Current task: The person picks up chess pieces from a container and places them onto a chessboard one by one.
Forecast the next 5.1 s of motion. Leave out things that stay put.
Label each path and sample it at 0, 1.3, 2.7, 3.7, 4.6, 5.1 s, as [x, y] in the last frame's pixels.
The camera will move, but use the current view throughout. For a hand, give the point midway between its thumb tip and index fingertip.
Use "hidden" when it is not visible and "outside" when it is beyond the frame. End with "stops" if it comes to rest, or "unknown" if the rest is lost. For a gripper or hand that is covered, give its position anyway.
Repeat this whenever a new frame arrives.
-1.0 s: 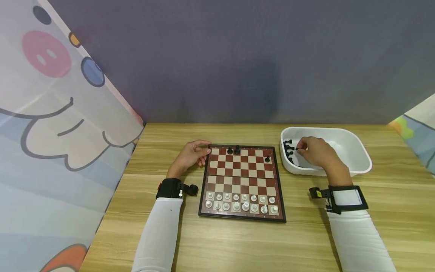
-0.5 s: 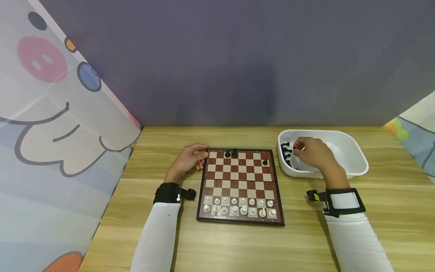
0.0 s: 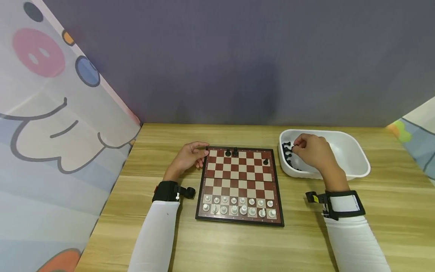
black chess pawn: [293, 147] [286, 144] [267, 151] [259, 155] [258, 159] [258, 160]
right hand: [298, 148] [295, 145] [272, 149] [261, 153] [259, 159] [258, 159]

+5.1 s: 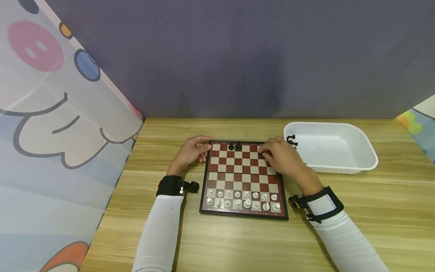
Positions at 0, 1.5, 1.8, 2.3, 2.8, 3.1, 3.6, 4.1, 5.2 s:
black chess rook: hidden hidden hidden hidden hidden hidden [293, 144] [293, 136] [282, 137]
right hand: [262, 154] [299, 144] [300, 147] [300, 151] [300, 150] [301, 149] [301, 145] [301, 133] [288, 133]

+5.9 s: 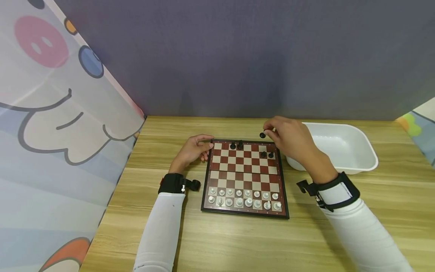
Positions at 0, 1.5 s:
black chess rook: [263, 135] [218, 141]
right hand: [266, 131] [215, 140]

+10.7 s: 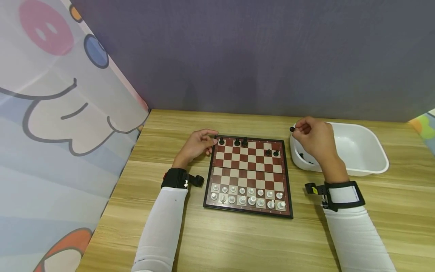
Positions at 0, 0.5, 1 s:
black chess pawn: [293, 129] [283, 129] [259, 130]
right hand: [301, 129] [290, 128] [264, 128]

